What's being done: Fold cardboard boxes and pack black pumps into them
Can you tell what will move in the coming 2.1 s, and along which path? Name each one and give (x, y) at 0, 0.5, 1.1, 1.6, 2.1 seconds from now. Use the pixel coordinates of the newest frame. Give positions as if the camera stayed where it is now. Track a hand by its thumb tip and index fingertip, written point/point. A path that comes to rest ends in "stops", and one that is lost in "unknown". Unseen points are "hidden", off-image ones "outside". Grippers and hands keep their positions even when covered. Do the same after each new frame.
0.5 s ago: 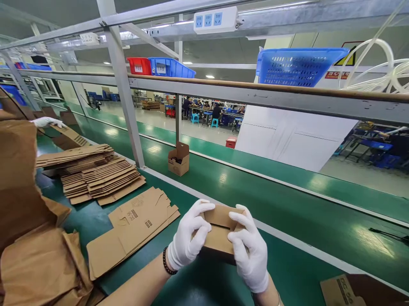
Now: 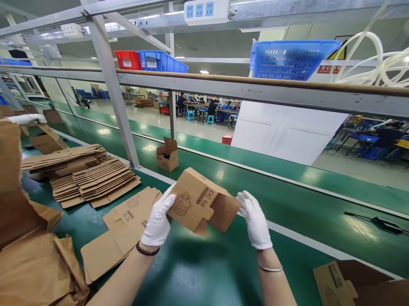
small brown cardboard box: (201, 202) (196, 204) (223, 195) (216, 211) (208, 228)
left hand: (176, 193)/(179, 186) (167, 193)/(169, 187) (193, 200)/(186, 185) unknown
right hand: (246, 199)/(241, 191) (231, 217)/(231, 216) (247, 200)/(251, 197) unknown

